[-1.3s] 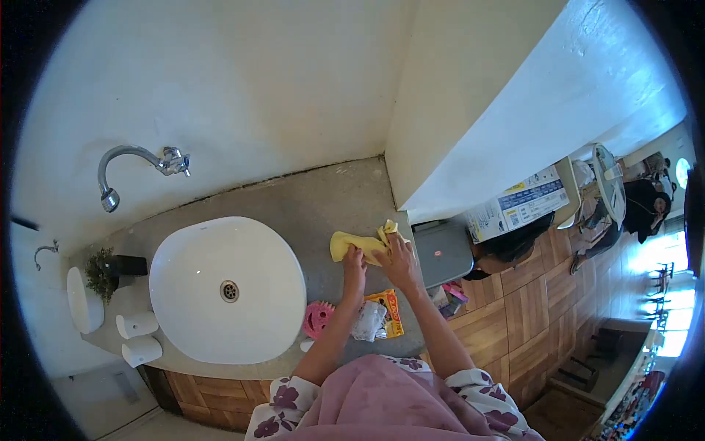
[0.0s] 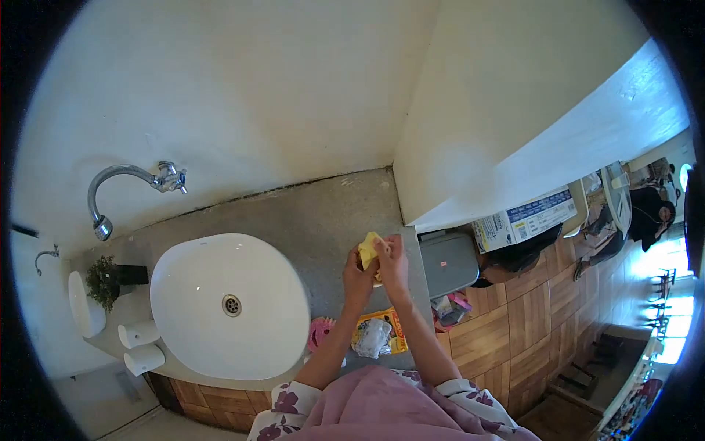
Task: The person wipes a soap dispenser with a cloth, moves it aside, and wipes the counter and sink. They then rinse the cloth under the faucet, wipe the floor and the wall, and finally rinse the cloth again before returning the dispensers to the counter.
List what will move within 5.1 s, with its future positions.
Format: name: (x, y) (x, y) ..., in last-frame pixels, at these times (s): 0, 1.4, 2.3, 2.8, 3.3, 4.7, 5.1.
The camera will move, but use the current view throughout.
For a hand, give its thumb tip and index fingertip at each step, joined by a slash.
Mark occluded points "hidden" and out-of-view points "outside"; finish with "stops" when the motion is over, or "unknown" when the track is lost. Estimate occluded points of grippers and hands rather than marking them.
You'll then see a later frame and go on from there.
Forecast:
yellow cloth: (370, 249) (383, 168) (382, 198) (382, 186) (374, 172) (407, 271) (425, 271)
left hand: (380, 259)/(366, 247) (341, 289)/(341, 276) (335, 296)/(336, 284) (321, 300)/(327, 290) (326, 303)/(330, 292) (352, 319)/(354, 309) (354, 313)/(357, 304)
right hand: (379, 243)/(383, 245) (373, 178)/(376, 171) (378, 208)/(377, 197) (375, 196)/(378, 189) (374, 182)/(371, 169) (405, 271)/(415, 257) (417, 276)/(428, 263)

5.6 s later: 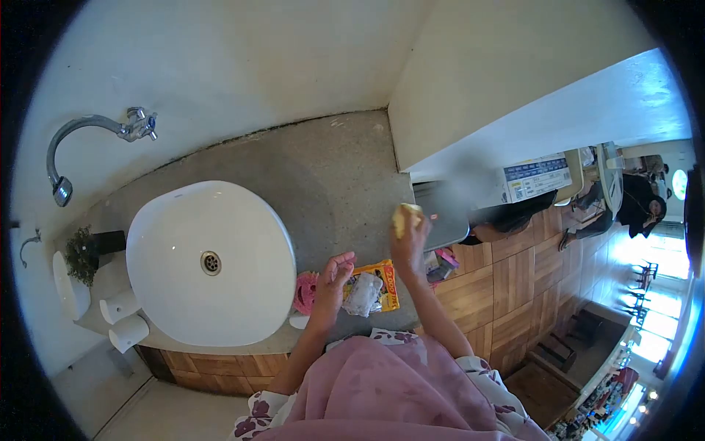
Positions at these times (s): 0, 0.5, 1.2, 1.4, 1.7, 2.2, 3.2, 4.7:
yellow cloth: (404, 218) (371, 226) (388, 200) (366, 213) (250, 271) (210, 266) (211, 258) (211, 258)
white soap dispenser: (119, 306) (119, 306) (119, 306) (119, 306) (119, 306) (119, 306) (98, 309) (384, 109)
left hand: (350, 263)/(352, 256) (342, 265)/(344, 256) (310, 309)/(316, 297) (294, 317)/(303, 304) (209, 310)/(216, 284) (147, 308)/(151, 297) (91, 324)/(70, 305) (387, 119)/(398, 66)
right hand: (394, 227)/(405, 208) (365, 240)/(362, 221) (378, 198)/(381, 188) (370, 205)/(361, 195) (236, 272)/(234, 251) (200, 281)/(199, 258) (186, 271)/(195, 239) (447, 270)/(452, 258)

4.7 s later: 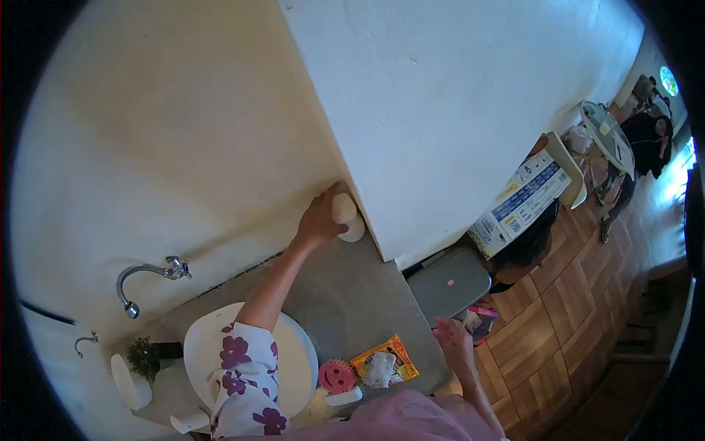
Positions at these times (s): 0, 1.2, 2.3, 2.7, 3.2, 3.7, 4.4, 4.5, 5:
white soap dispenser: (189, 422) (189, 422) (186, 421) (146, 402) (268, 278) (312, 238) (317, 229) (317, 228) (312, 232)
left hand: (343, 229)/(335, 184) (175, 361)/(155, 349) (180, 428)/(160, 414) (138, 420)/(109, 392) (253, 297)/(233, 240) (306, 249)/(297, 205) (312, 236)/(305, 197) (311, 236)/(303, 198) (243, 354)/(223, 334)
right hand: (437, 332)/(441, 320) (434, 335)/(436, 327) (341, 345)/(345, 334) (348, 339)/(351, 328) (452, 327)/(454, 319) (461, 303)/(461, 296) (457, 304)/(459, 296) (455, 304)/(457, 296) (318, 335)/(315, 324)

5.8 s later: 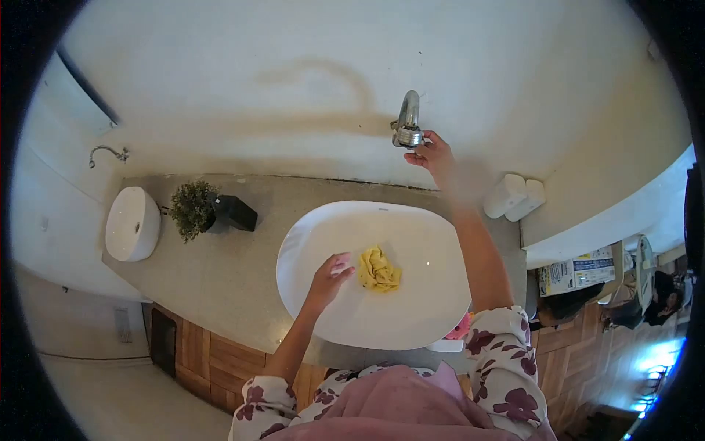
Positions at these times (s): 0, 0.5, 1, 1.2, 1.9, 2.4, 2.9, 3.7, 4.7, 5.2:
yellow cloth: (378, 270) (378, 270) (384, 278) (387, 277) (372, 280) (316, 269) (333, 276) (317, 282) (304, 273) (305, 277)
left hand: (353, 270)/(349, 256) (391, 225)/(390, 216) (381, 256)/(380, 250) (378, 260)/(374, 250) (376, 260)/(363, 248) (320, 255)/(316, 239) (336, 264)/(334, 248) (317, 271)/(312, 256) (300, 259)/(292, 247) (303, 262)/(296, 250)
right hand: (414, 141)/(413, 135) (412, 149)/(412, 135) (381, 252)/(378, 255) (373, 256)/(367, 261) (381, 262)/(371, 259) (379, 248)/(386, 243) (409, 279)/(411, 281) (400, 294)/(398, 291) (323, 335)/(318, 319) (434, 253)/(438, 254)

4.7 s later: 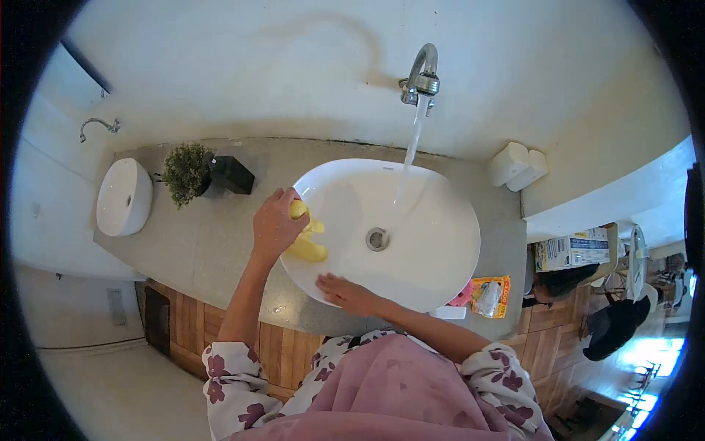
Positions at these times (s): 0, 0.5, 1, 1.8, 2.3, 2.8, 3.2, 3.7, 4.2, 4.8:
yellow cloth: (305, 234) (307, 236) (328, 235) (373, 274) (384, 263) (378, 256) (377, 257) (403, 251) (407, 245) (380, 252)
left hand: (303, 216)/(296, 202) (306, 218)/(299, 206) (322, 206)/(315, 206) (364, 258)/(368, 255) (376, 255)/(377, 246) (376, 256)/(372, 241) (362, 249)/(362, 247) (415, 235)/(410, 236) (393, 247)/(382, 241) (362, 233)/(362, 238)
right hand: (325, 300)/(319, 283) (440, 214)/(443, 216) (419, 106)/(433, 92) (401, 270)/(402, 266) (405, 250)/(406, 244) (393, 246)/(390, 231) (397, 243)/(398, 241) (439, 220)/(439, 223) (428, 213)/(432, 211) (384, 239)/(382, 236)

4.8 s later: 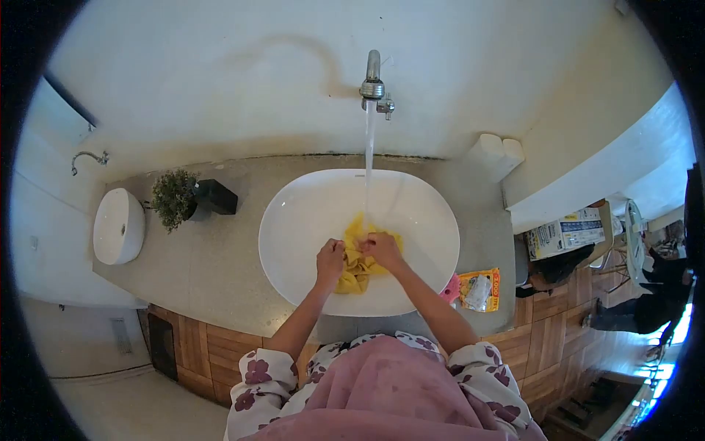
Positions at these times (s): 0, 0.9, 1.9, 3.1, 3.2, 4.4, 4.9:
yellow cloth: (361, 258) (319, 269) (383, 296) (408, 243) (406, 241) (392, 219) (359, 219)
left hand: (340, 241)/(342, 246) (306, 270)/(296, 266) (372, 299)/(364, 288) (377, 234)/(377, 224) (378, 228)/(376, 219) (362, 227)/(357, 223) (324, 224)/(323, 220)
right hand: (364, 245)/(362, 242) (337, 253)/(340, 248) (369, 297)/(358, 281) (428, 218)/(433, 204) (425, 212)/(433, 199) (425, 186)/(425, 185) (394, 197)/(397, 194)

